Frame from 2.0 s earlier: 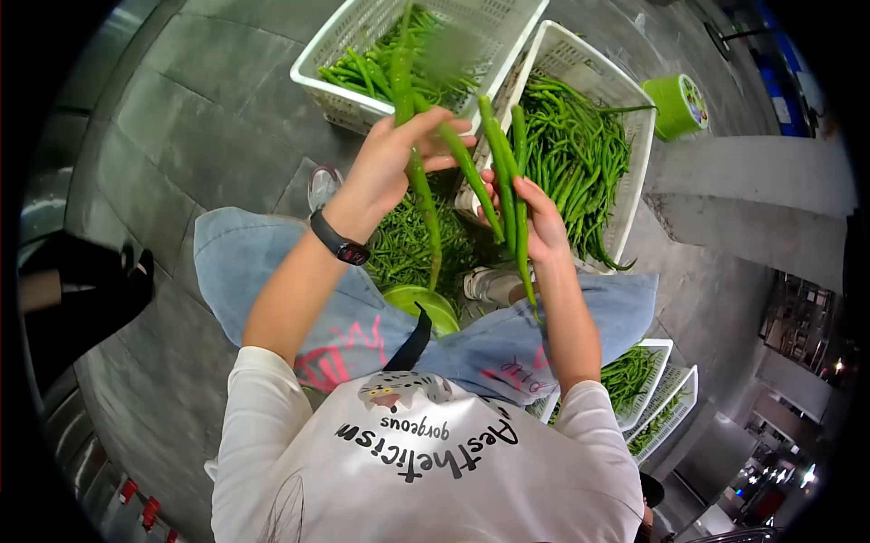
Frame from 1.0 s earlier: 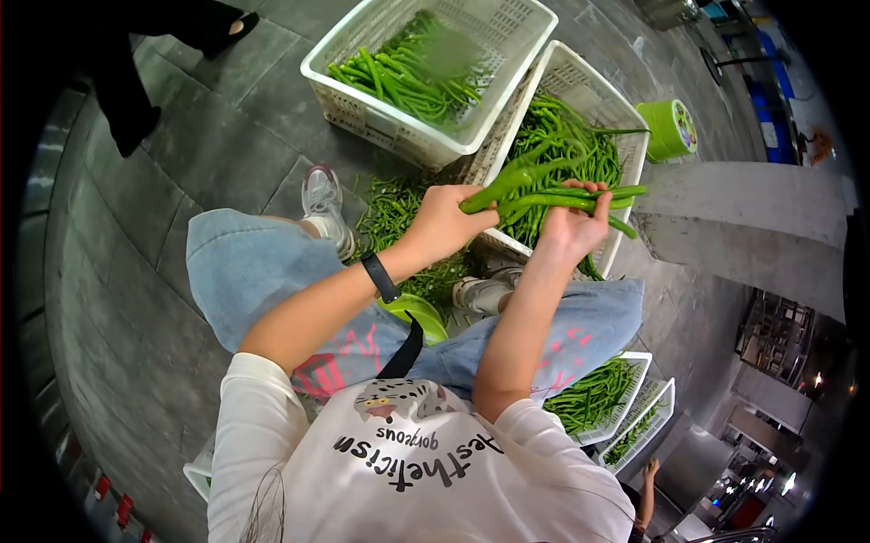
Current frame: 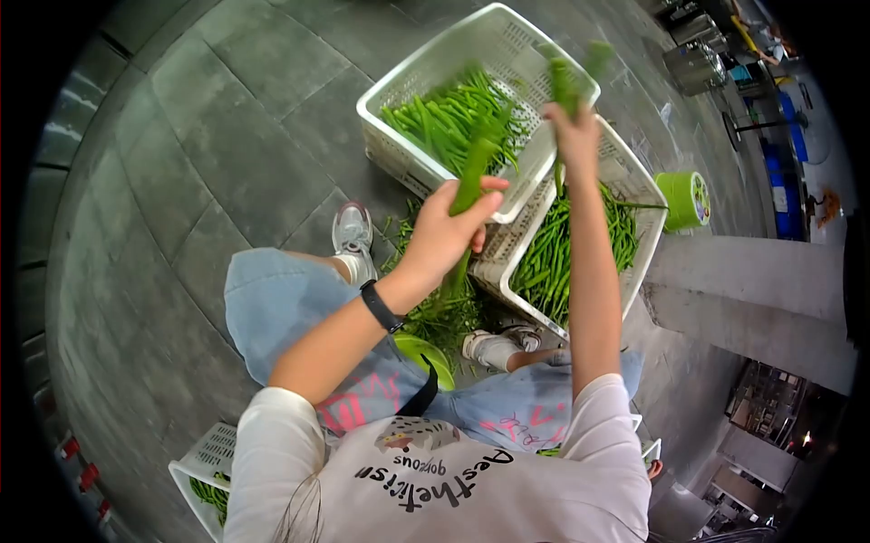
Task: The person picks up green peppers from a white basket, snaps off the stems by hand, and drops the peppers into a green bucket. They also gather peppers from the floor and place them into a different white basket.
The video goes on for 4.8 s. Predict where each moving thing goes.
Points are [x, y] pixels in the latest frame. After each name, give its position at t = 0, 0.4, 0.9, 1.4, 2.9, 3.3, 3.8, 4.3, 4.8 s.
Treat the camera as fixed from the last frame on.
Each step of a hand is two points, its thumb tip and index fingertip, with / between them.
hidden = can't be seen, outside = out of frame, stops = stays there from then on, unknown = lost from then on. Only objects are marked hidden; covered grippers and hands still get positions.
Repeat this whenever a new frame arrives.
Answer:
small bunch of green peppers: [567, 95] [479, 95] hidden hidden hidden hidden hidden hidden hidden
long green pepper: [470, 183] [387, 138] [539, 238] [550, 285] [523, 287] [492, 289] [501, 280] [513, 267] [519, 270]
long green pepper: [466, 210] [414, 171] hidden hidden hidden [497, 274] [494, 242] [500, 267] [492, 271]
left hand: [498, 197]/[503, 190] [418, 131]/[426, 129] [543, 243]/[564, 251] [545, 303]/[549, 292] [537, 297]/[544, 289] [504, 251]/[499, 243] [517, 251]/[508, 248] [524, 265]/[524, 254] [507, 245]/[516, 243]
right hand: [551, 106]/[559, 103] [483, 113]/[496, 93] [565, 218]/[544, 215] [580, 290]/[575, 282] [600, 290]/[588, 298] [507, 315]/[522, 299] [509, 300]/[503, 293] [514, 300]/[518, 287] [520, 307]/[522, 294]

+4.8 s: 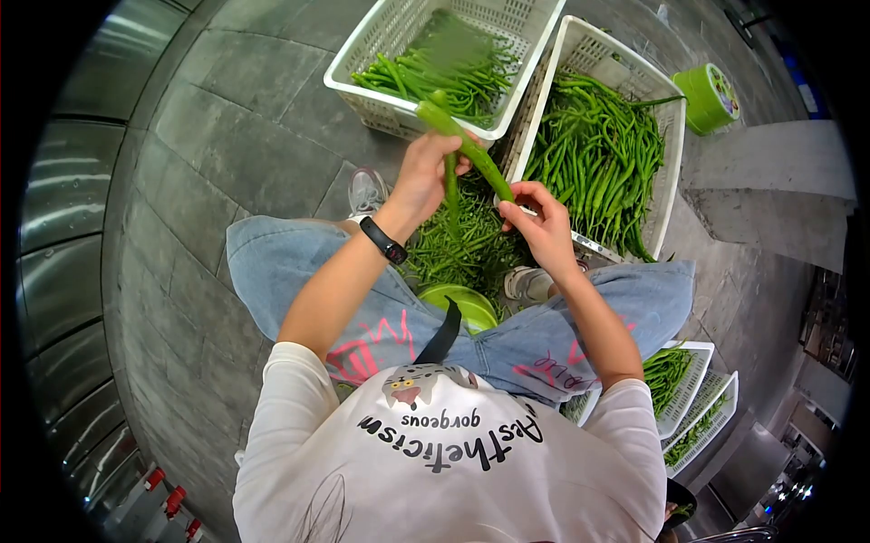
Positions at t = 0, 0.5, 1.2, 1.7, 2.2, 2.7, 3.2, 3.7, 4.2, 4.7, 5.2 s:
long green pepper: [485, 164] [489, 162] [497, 169] [490, 209] [488, 185] [497, 171] [490, 171] [481, 201] [496, 210] stops
long green pepper: [450, 170] [446, 183] [459, 182] [444, 171] [446, 171] [443, 166] [434, 155] [436, 175] [461, 198] [466, 198] [469, 201]
left hand: [454, 138]/[470, 136] [463, 145]/[489, 141] [488, 162]/[496, 147] [471, 145]/[471, 142] [472, 147]/[488, 133] [472, 146]/[484, 125] [465, 134]/[467, 134] [469, 142]/[458, 147] [505, 186]/[501, 185] [507, 193]/[502, 193] [506, 188]/[507, 190]
right hand: [504, 207]/[505, 193] [508, 211]/[522, 199] [491, 215]/[504, 196] [504, 207]/[481, 207] [503, 210]/[490, 206] [499, 211]/[513, 201] [500, 208]/[498, 204] [491, 218]/[480, 238] [505, 209]/[483, 225] [505, 215]/[493, 227] [510, 220]/[494, 229]

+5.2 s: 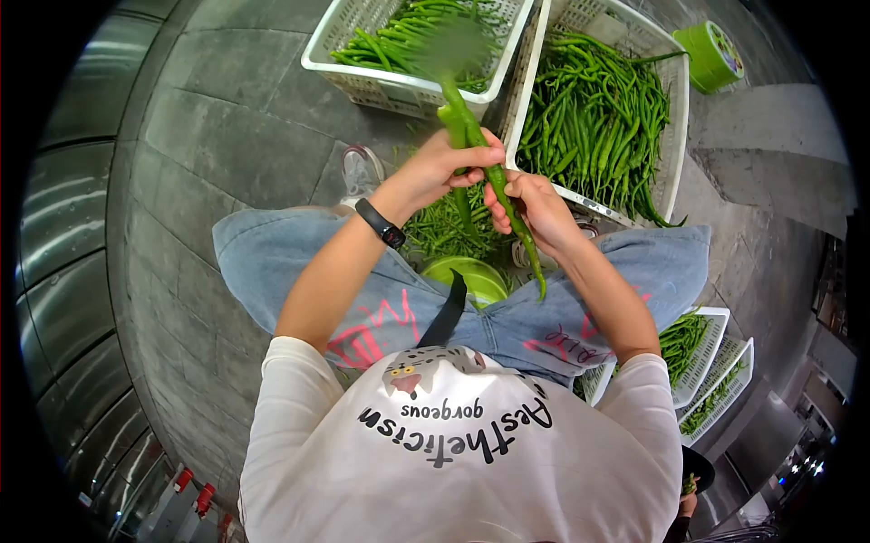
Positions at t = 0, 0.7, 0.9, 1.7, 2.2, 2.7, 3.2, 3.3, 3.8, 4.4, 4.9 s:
long green pepper: [495, 176] [491, 172] [492, 173] [499, 148] [529, 159] [503, 105] hidden hidden hidden hidden hidden
long green pepper: [458, 170] [461, 181] [460, 181] [457, 154] [455, 145] [331, 98] [305, 76] [319, 76] hidden hidden hidden
left hand: [498, 152]/[499, 155] [481, 139]/[494, 153] [479, 138]/[503, 147] [498, 151]/[515, 140] [498, 146]/[494, 126] [306, 60]/[322, 47] [281, 63]/[285, 48] [289, 60]/[297, 45] [293, 71]/[306, 55] [410, 97]/[422, 92] [445, 98]/[455, 95]
right hand: [507, 187]/[489, 198] [497, 201]/[484, 186] [497, 202]/[492, 184] [515, 199]/[515, 180] [567, 136]/[542, 124] [495, 81]/[485, 68] [374, 15]/[366, 23] [366, 57]/[354, 63] [446, 1]/outside [539, 111]/[570, 115] [565, 105]/[565, 110]

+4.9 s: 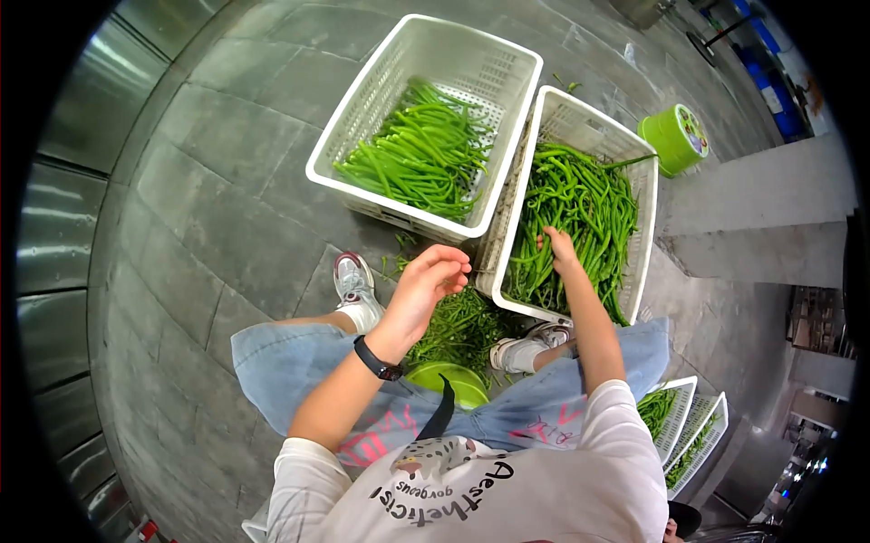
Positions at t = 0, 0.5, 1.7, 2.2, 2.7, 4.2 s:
handful of long green peppers: [548, 242] [592, 282] [508, 320] [517, 308] [505, 323] [499, 320]
left hand: [456, 264]/[464, 260] [522, 287]/[527, 282] [529, 334]/[536, 316] [529, 326]/[530, 315] [528, 342]/[523, 339] [508, 341]/[503, 334]
right hand: [545, 227]/[544, 230] [605, 252]/[595, 252] [560, 277]/[546, 265] [547, 316]/[549, 313] [541, 317]/[532, 317] [521, 348]/[523, 335]

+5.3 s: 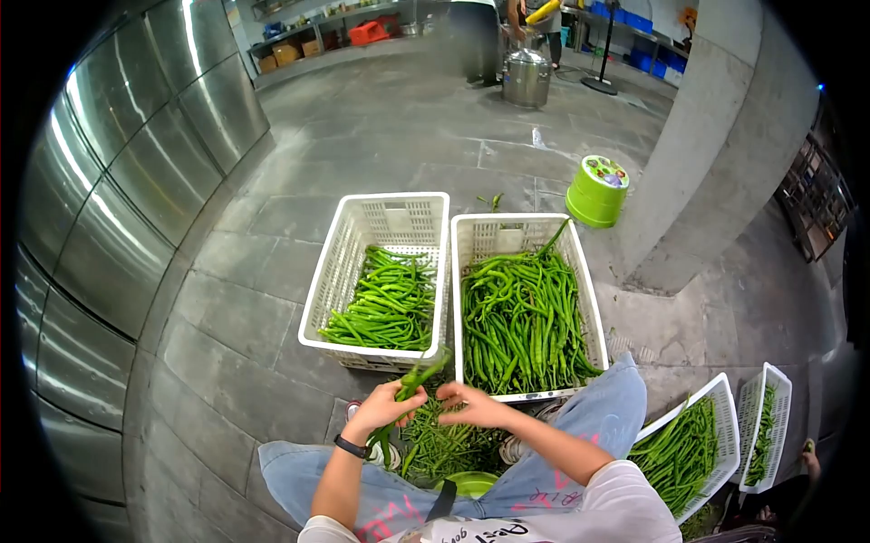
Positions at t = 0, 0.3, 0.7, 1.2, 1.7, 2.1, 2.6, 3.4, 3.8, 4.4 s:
handful of long green peppers: [404, 394] [421, 404] [421, 399] [416, 396] [418, 397] [431, 414] [435, 422] [432, 418] [389, 383] [407, 395]
left hand: [423, 398]/[422, 398] [436, 419]/[437, 410] [440, 410]/[440, 393] [434, 405]/[436, 390] [436, 406]/[438, 392] [440, 427]/[438, 411] [445, 436]/[443, 411] [449, 425]/[458, 412] [406, 378]/[406, 360] [428, 396]/[431, 384]
right hand: [442, 417]/[437, 394] [453, 392]/[456, 394] [457, 382]/[457, 383] [472, 370]/[475, 370] [483, 352]/[486, 363] [459, 404]/[457, 397] [454, 417]/[450, 408] [468, 407]/[463, 406] [468, 443]/[454, 432] [470, 378]/[466, 373]

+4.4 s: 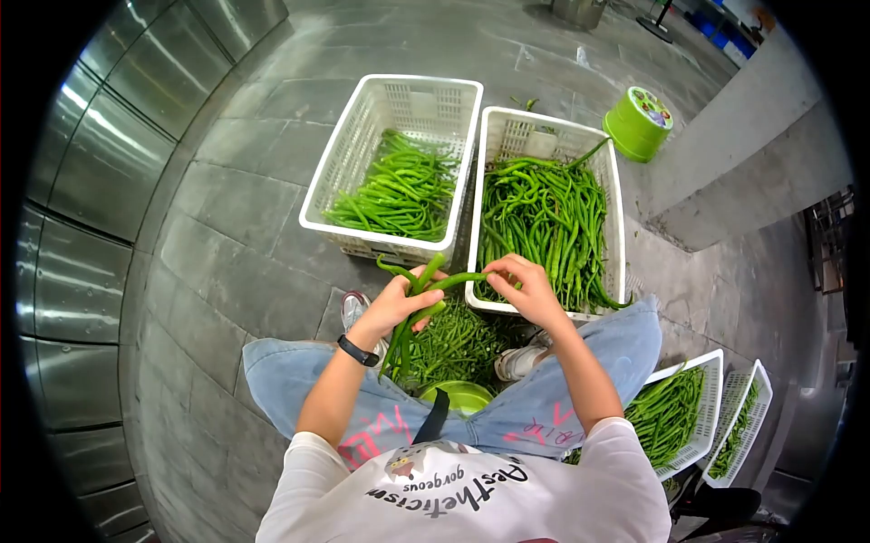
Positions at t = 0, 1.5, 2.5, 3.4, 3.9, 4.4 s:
handful of long green peppers: [416, 291] [427, 291] [458, 281] [493, 264] [480, 285] [459, 281]
left hand: [441, 294]/[445, 281] [430, 272]/[428, 263] [443, 303]/[435, 296] [442, 309]/[444, 307] [453, 329]/[451, 314] [443, 302]/[441, 290]
right hand: [491, 280]/[487, 274] [432, 325]/[428, 298] [457, 303]/[458, 282] [478, 286]/[471, 286] [464, 292]/[466, 302] [453, 305]/[452, 299]

